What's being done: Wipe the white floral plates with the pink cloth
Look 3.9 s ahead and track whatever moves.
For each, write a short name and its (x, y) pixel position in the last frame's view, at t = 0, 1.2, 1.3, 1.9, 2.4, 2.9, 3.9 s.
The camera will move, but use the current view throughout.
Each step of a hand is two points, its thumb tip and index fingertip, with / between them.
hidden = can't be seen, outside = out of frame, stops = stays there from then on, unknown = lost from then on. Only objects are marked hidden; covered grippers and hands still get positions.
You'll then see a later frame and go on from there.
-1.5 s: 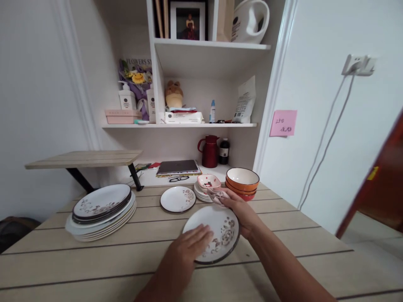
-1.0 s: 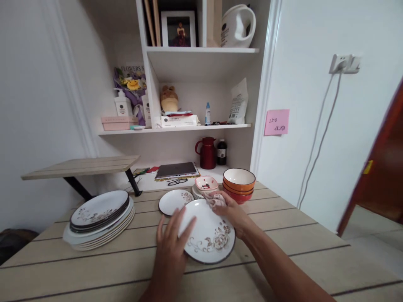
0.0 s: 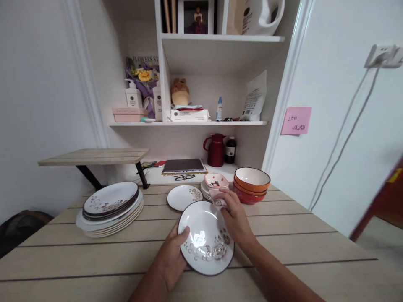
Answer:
white floral plate with dark rim: (206, 237) (203, 235) (203, 235) (203, 235) (204, 236) (200, 231) (203, 232)
pink cloth: (219, 200) (205, 232) (205, 231) (200, 222) (192, 221) (210, 246) (193, 241)
left hand: (192, 226)/(191, 215) (195, 227)/(193, 211) (195, 227)/(193, 211) (192, 224)/(193, 216) (192, 220)/(194, 211) (188, 221)/(187, 213) (178, 216)/(201, 216)
right hand: (223, 209)/(215, 201) (220, 202)/(216, 201) (218, 206)/(215, 203) (210, 236)/(203, 226) (205, 230)/(192, 212) (219, 246)/(212, 243) (196, 249)/(198, 238)

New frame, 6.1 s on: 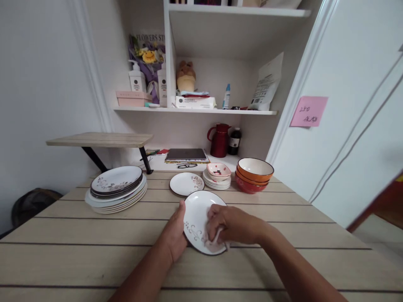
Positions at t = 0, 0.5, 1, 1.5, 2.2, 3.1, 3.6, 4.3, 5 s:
pink cloth: (213, 235) (199, 198) (198, 230) (209, 198) (217, 233) (199, 210) (215, 228) (210, 206) (195, 209)
left hand: (187, 201)/(201, 204) (189, 200)/(201, 200) (188, 200)/(204, 204) (194, 203)/(197, 198) (197, 204)/(195, 199) (194, 202)/(199, 201) (196, 206)/(193, 199) (192, 202)/(197, 202) (191, 201)/(198, 201)
right hand: (223, 242)/(211, 243) (203, 203)/(197, 195) (214, 246)/(197, 242) (212, 204)/(205, 195) (227, 239)/(210, 233) (204, 212)/(195, 205) (224, 238)/(214, 227) (217, 207)/(210, 200) (201, 211)/(194, 202)

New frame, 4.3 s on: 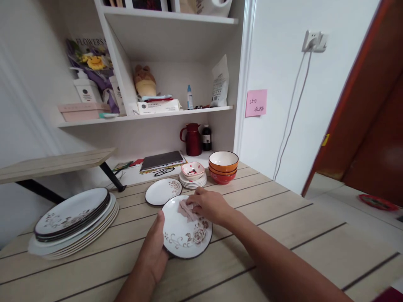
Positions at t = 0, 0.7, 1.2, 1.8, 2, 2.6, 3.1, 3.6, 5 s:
pink cloth: (188, 210) (172, 219) (195, 228) (180, 207) (192, 211) (181, 221) (171, 244) (185, 258) (199, 234)
left hand: (168, 212)/(175, 210) (167, 211)/(176, 208) (166, 213)/(175, 211) (166, 210)/(179, 208) (166, 211)/(180, 211) (161, 211)/(180, 208) (164, 214)/(181, 217) (165, 213)/(179, 212) (168, 214)/(170, 208)
right hand: (195, 209)/(188, 203) (178, 219)/(170, 211) (202, 228)/(194, 223) (187, 206)/(180, 198) (200, 210)/(192, 204) (189, 218)/(177, 215) (172, 251)/(163, 247) (194, 262)/(180, 278) (203, 237)/(195, 224)

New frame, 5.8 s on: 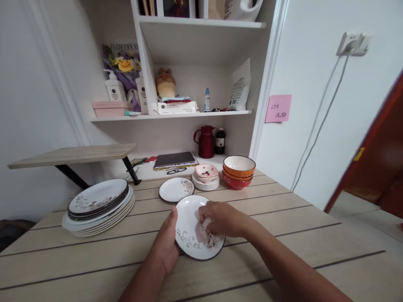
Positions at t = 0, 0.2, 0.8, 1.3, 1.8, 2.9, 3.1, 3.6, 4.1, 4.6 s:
white floral plate with dark rim: (200, 227) (198, 227) (202, 232) (201, 231) (203, 233) (201, 231) (199, 231) (205, 234) (201, 233) (200, 227)
pink cloth: (207, 232) (191, 237) (209, 213) (186, 235) (205, 208) (209, 228) (206, 251) (205, 200) (184, 222) (201, 215)
right hand: (210, 231)/(202, 225) (196, 239)/(186, 231) (215, 215)/(208, 209) (191, 242)/(179, 226) (209, 209)/(201, 203) (217, 228)/(208, 223) (207, 254)/(197, 245) (206, 201)/(205, 194) (187, 238)/(180, 217) (213, 217)/(199, 209)

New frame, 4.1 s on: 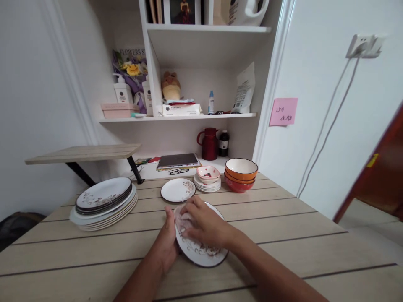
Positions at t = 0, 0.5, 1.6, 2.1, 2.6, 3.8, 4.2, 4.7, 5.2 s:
white floral plate with dark rim: (201, 234) (199, 228) stops
pink cloth: (184, 221) (201, 216) (195, 206) (191, 250) (203, 208) (196, 207) (185, 231) (212, 220) (184, 227)
left hand: (173, 206)/(193, 206) (179, 207)/(189, 206) (183, 208)/(187, 206) (172, 207)/(190, 210) (186, 209)/(187, 206) (182, 208)/(189, 207) (172, 206)/(193, 209) (183, 208)/(187, 207) (170, 206)/(191, 208)
right hand: (186, 238)/(180, 217) (213, 218)/(200, 210) (203, 205)/(195, 198) (200, 255)/(185, 252) (211, 207)/(202, 203) (201, 213)/(193, 202) (191, 251)/(177, 239) (218, 215)/(211, 217) (191, 246)/(178, 235)

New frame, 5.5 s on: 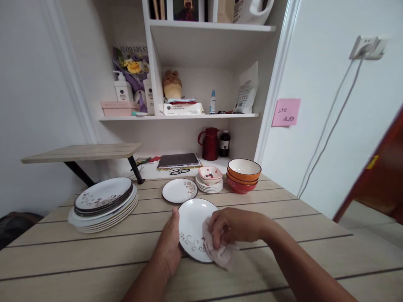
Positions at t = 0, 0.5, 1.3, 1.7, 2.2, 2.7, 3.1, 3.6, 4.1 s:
pink cloth: (218, 246) (190, 209) (196, 211) (194, 246) (194, 202) (217, 241) (195, 205) (217, 234) (191, 210)
right hand: (225, 242)/(215, 251) (197, 236)/(184, 212) (204, 223)/(193, 213) (210, 253)/(202, 259) (200, 227)/(192, 213) (224, 242)/(218, 240) (201, 221)/(194, 212) (221, 241)/(212, 232) (197, 231)/(185, 216)

